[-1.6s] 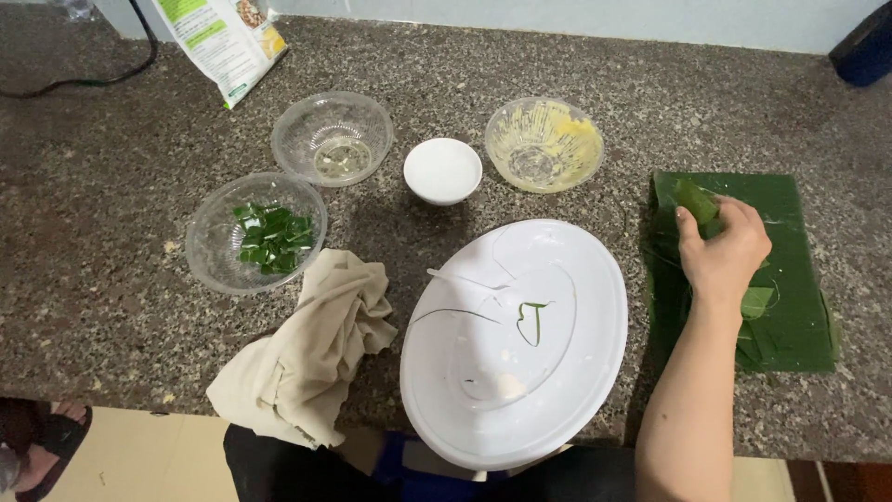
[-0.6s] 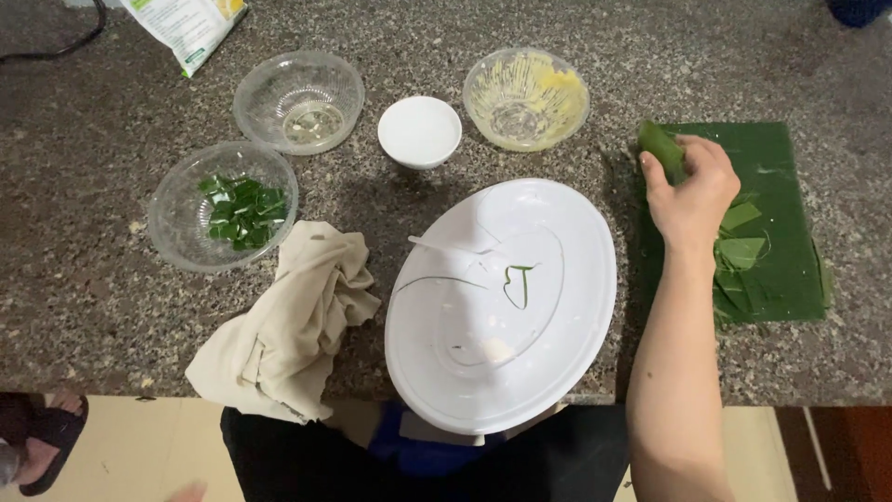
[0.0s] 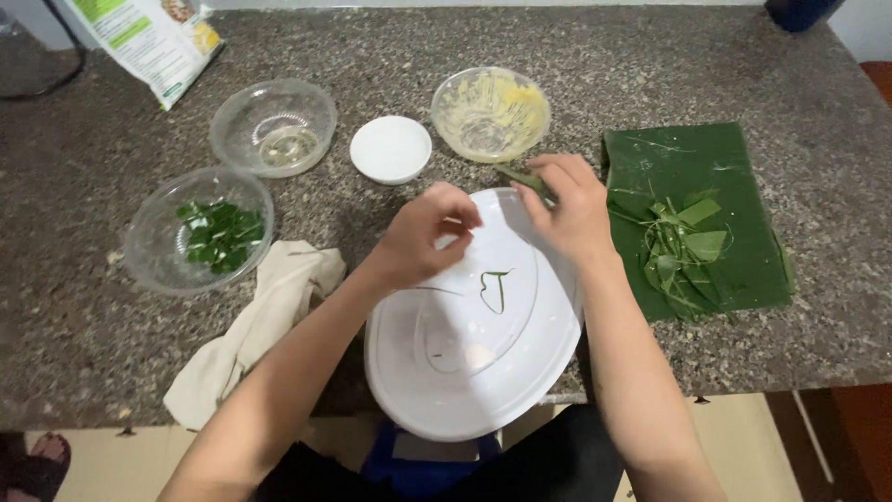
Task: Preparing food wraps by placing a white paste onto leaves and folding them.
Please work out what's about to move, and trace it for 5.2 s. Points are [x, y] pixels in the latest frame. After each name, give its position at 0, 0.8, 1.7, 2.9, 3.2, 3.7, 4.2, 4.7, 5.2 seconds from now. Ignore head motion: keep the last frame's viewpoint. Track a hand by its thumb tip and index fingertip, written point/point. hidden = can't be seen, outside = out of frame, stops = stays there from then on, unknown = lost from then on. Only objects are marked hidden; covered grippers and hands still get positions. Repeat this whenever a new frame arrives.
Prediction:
cut banana leaf piece: [527, 183] [506, 181] [459, 202] [531, 166] [527, 164] [511, 159] [511, 162] [516, 161] [522, 159]
left hand: [469, 240]/[478, 223] [470, 262]/[471, 242] [433, 197]/[442, 184] [385, 169]/[394, 149] [388, 167]/[394, 150] [382, 158]/[402, 152] [390, 151]/[405, 154] [396, 145]/[403, 145] [303, 279]/[338, 270]
right hand: [519, 181]/[533, 182] [513, 180]/[512, 190] [479, 195]/[481, 203] [531, 162]/[552, 137] [522, 164]/[536, 141] [532, 178]/[516, 160] [538, 171]/[511, 168] [538, 173]/[515, 169] [547, 174]/[528, 168]

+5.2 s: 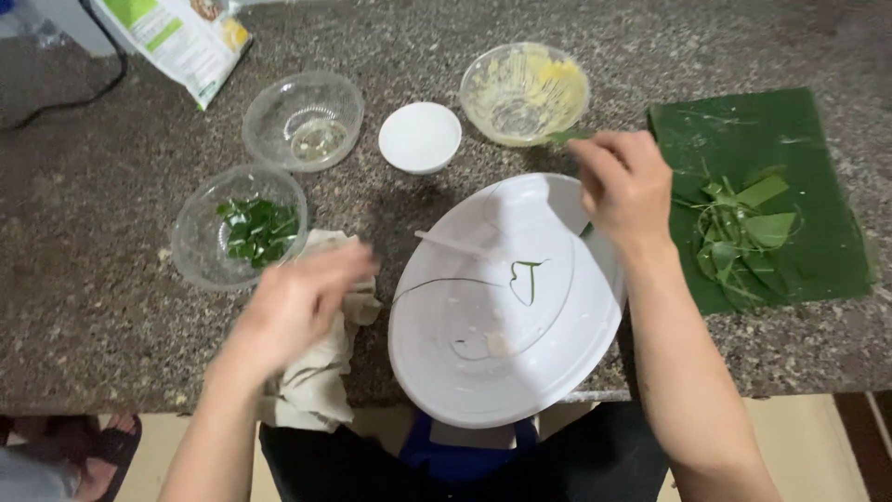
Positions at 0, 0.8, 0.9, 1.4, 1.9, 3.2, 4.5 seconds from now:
cut banana leaf piece: [569, 141] [560, 149] [562, 149] [555, 154] [559, 154] [542, 165] [559, 145]
left hand: [338, 273]/[373, 264] [326, 333]/[354, 314] [327, 337]/[357, 311] [342, 322]/[350, 302] [472, 291]/[488, 259] [411, 282]/[425, 250] [369, 274]/[370, 246]
right hand: [596, 156]/[575, 151] [594, 153]/[568, 150] [593, 155]/[567, 151] [584, 159]/[562, 158] [571, 164]/[565, 150] [562, 166]/[550, 165] [577, 163]/[571, 148]

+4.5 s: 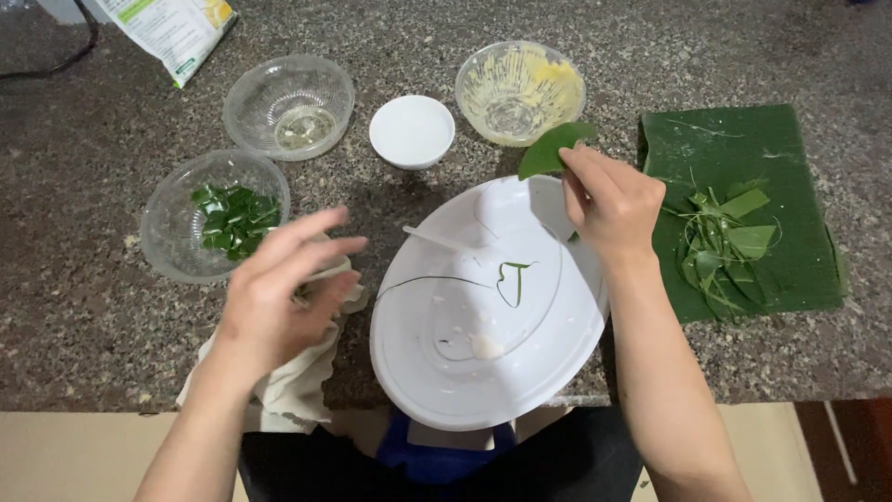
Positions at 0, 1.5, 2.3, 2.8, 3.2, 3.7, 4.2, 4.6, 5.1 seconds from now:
cut banana leaf piece: [555, 149] [551, 160] [565, 153] [504, 192] [490, 204] [490, 212] [534, 151] [542, 147] [554, 143]
left hand: [353, 280]/[356, 250] [486, 268]/[507, 256] [495, 213]/[519, 191] [494, 216]/[493, 175] [475, 206]/[461, 159] [473, 217]/[469, 177] [415, 118]/[432, 108] [412, 136]/[425, 137] [414, 129]/[419, 130]
right hand: [572, 168]/[567, 153] [567, 154]/[567, 155] [577, 153]/[577, 146] [513, 196]/[511, 174] [516, 215]/[505, 189] [511, 224]/[506, 189] [544, 157]/[535, 138] [554, 159]/[545, 144] [564, 164]/[553, 148]

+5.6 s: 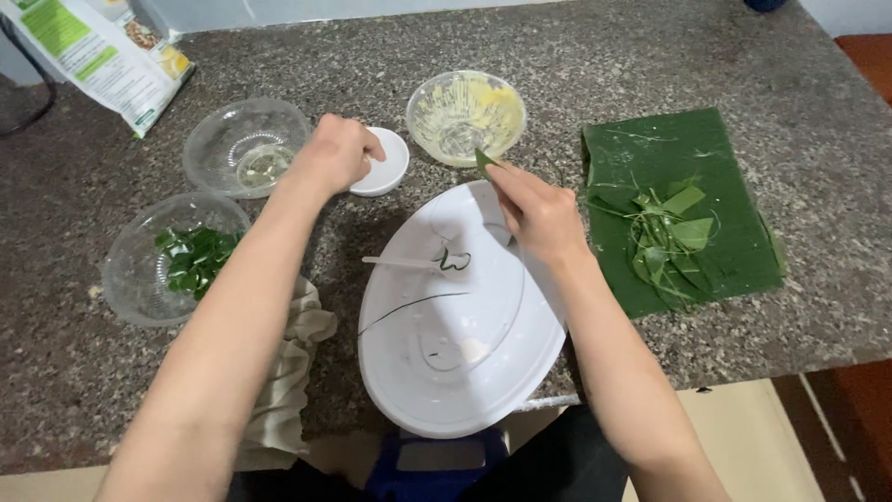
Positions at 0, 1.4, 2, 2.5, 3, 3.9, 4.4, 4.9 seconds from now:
cut banana leaf piece: [486, 165] [484, 175] [483, 188] [486, 189] [487, 196] [479, 209] [487, 206] [495, 196]
translucent plastic spoon: [414, 264] [414, 264] [414, 264] [414, 264] [435, 250] [440, 318] [435, 325] [432, 333]
thin bent green leaf strip: [452, 261] [452, 261] [452, 261] [452, 261] [455, 252] [471, 253] stops
left hand: [360, 162]/[376, 161] [288, 357]/[310, 347] [388, 340]/[389, 323] [402, 304]/[411, 286] [406, 264]/[424, 253] [417, 326]/[433, 312] [409, 330]/[427, 313] [404, 354]/[423, 329]
right hand: [503, 185]/[488, 170] [498, 178]/[484, 170] [504, 194]/[490, 180] [494, 193]/[488, 178] [490, 198]/[485, 184] [485, 204]/[490, 203] [492, 199]/[496, 196] [503, 194]/[513, 198]

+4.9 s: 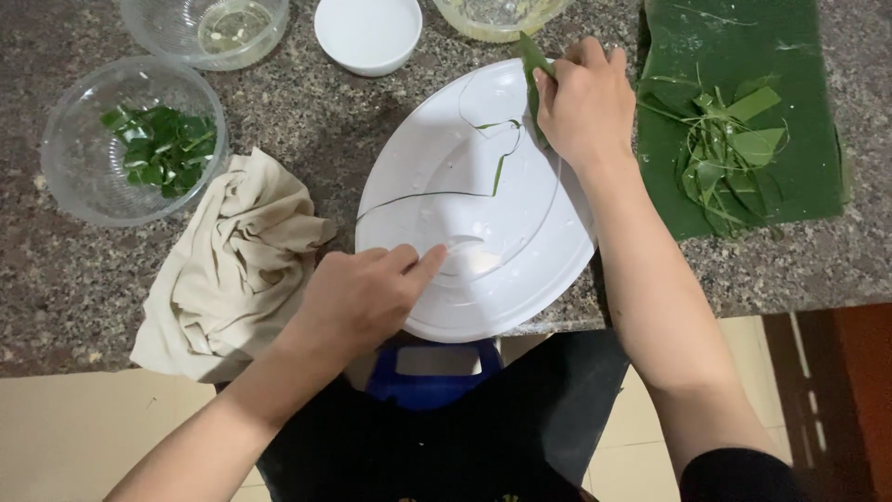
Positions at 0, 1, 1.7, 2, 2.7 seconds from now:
cut banana leaf piece: [534, 78] [535, 79] [530, 87] [529, 86] [477, 114]
translucent plastic spoon: [445, 252] [452, 266] [463, 253] [449, 260] [432, 84]
small lump of white paste: [481, 261] [487, 270] [494, 261] [482, 271] [478, 88]
left hand: [412, 277]/[436, 248] [430, 285]/[443, 263] [436, 268]/[456, 249] [428, 269]/[441, 255] [403, 93]/[419, 80]
right hand: [546, 76]/[557, 84] [549, 73]/[557, 81] [543, 75]/[549, 78] [541, 74]/[550, 77] [475, 110]/[477, 81]

